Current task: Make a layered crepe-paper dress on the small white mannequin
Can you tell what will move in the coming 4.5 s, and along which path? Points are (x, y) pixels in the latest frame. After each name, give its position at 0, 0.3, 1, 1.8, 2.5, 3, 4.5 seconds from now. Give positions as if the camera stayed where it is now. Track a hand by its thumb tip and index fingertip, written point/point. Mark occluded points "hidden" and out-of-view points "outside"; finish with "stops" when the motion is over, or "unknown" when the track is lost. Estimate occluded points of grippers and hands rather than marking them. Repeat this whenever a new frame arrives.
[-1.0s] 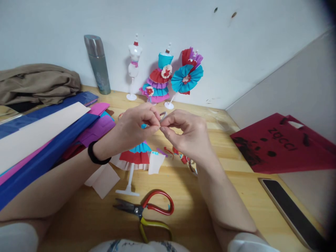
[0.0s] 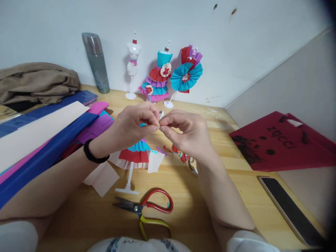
thin white tape roll: hidden hidden hidden (162, 126) (165, 121) (164, 119) (165, 117)
left hand: (158, 126)/(157, 133) (158, 127)/(154, 134) (159, 128)/(153, 133) (158, 125)/(155, 131) (159, 127)/(155, 131) (156, 122)/(151, 124) (142, 105)/(140, 109)
right hand: (161, 126)/(160, 132) (161, 128)/(160, 133) (160, 128)/(160, 134) (162, 127)/(157, 129) (170, 119)/(172, 124) (171, 117)/(175, 119) (182, 111)/(186, 117)

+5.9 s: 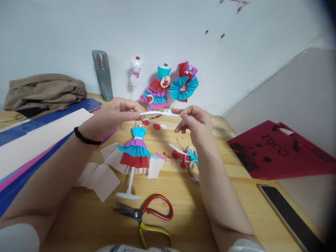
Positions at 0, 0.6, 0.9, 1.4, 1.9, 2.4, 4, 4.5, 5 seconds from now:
thin white tape roll: (151, 114) (144, 120) (145, 120) (146, 125) (143, 109) (142, 110) (143, 111) (149, 119) (160, 125)
red and yellow handled scissors: (139, 215) (139, 215) (139, 215) (139, 215) (139, 215) (139, 215) (186, 169) (168, 154) (192, 157)
short white tape strip: (172, 113) (171, 115) (175, 111) (167, 121) hidden hidden hidden (217, 189) (217, 189)
left hand: (143, 116)/(140, 122) (135, 109)/(131, 113) (134, 110)/(137, 110) (141, 115)/(140, 119) (131, 99)/(130, 103) (130, 100)/(130, 101) (132, 103)/(135, 105) (143, 109)/(143, 116) (152, 117)/(152, 124)
right hand: (180, 115)/(182, 118) (179, 118)/(180, 119) (182, 115)/(181, 117) (180, 117)/(177, 113) (165, 127)/(168, 131) (161, 160)/(163, 168) (198, 168)/(171, 169) (179, 145)/(158, 155) (195, 149)/(180, 156)

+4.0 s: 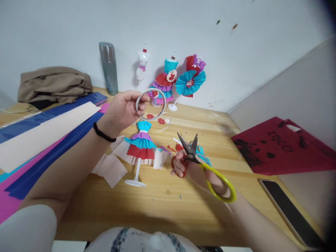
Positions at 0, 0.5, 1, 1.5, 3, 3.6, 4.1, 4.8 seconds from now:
thin white tape roll: (151, 104) (158, 112) (168, 118) (160, 110) (167, 117) (169, 120) (169, 121) (172, 122)
red and yellow handled scissors: (193, 158) (177, 144) (198, 148) (156, 200) (153, 199) stops
left hand: (140, 96)/(144, 97) (151, 102)/(152, 109) (160, 110)/(160, 116) (152, 99)/(154, 108) (160, 115)/(160, 114) (159, 119)/(156, 123) unknown
right hand: (204, 158)/(176, 159) (187, 136)/(164, 146) (201, 142)/(185, 148) (166, 205)/(155, 194) (174, 115)/(170, 125) (176, 116)/(175, 128) (175, 121)/(175, 130) (186, 116)/(179, 127)

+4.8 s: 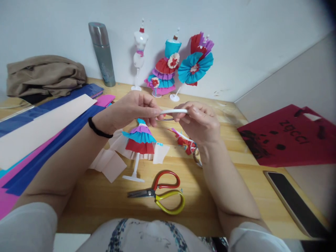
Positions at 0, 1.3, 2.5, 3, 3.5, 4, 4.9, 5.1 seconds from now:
thin white tape roll: (172, 113) (172, 114) (179, 117) (159, 76) (152, 72) (155, 75) (170, 120) (167, 122)
left hand: (164, 114)/(160, 119) (161, 113)/(151, 118) (165, 120)/(157, 117) (145, 82)/(141, 90) (141, 74)/(138, 85) (144, 79)/(138, 87) (160, 121)/(154, 125) (159, 122)/(155, 125)
right hand: (189, 106)/(180, 119) (190, 112)/(182, 120) (206, 108)/(194, 127) (175, 110)/(170, 108) (139, 133)/(137, 136) (152, 133)/(154, 134) (181, 118)/(180, 119) (194, 110)/(178, 114)

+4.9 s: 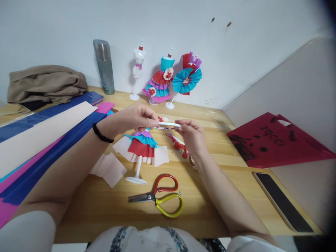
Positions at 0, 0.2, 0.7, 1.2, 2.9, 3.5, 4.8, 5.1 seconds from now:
thin white tape roll: (168, 126) (166, 127) (163, 125) (175, 122) (165, 137) (162, 141) (160, 145) (161, 144)
left hand: (160, 127)/(155, 130) (159, 128)/(155, 130) (160, 128)/(156, 128) (150, 114)/(154, 110) (149, 162)/(134, 172) (131, 167)/(121, 177) (150, 144)/(146, 151) (148, 144)/(145, 150)
right hand: (178, 124)/(177, 125) (189, 117)/(175, 120) (166, 120)/(167, 130) (189, 108)/(183, 121) (169, 134)/(174, 142) (164, 135)/(171, 142) (161, 139)/(168, 145) (160, 137)/(169, 141)

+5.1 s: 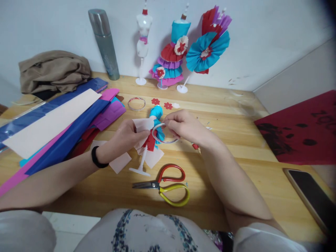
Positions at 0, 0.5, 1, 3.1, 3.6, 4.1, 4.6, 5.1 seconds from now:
thin white tape roll: (165, 133) (168, 132) (167, 133) (158, 159) (162, 128) (161, 129) (159, 133) (160, 134)
left hand: (151, 133)/(148, 139) (147, 130)/(144, 135) (143, 126)/(141, 129) (142, 123)/(140, 126) (143, 125)/(142, 127) (144, 125)/(143, 126) (145, 126)/(145, 126) (147, 126)/(149, 126)
right hand: (166, 126)/(175, 130) (168, 124)/(176, 129) (167, 125)/(176, 129) (165, 150)/(162, 158) (161, 121)/(167, 130) (160, 126)/(163, 133) (162, 128)/(164, 134) (161, 128)/(166, 136)

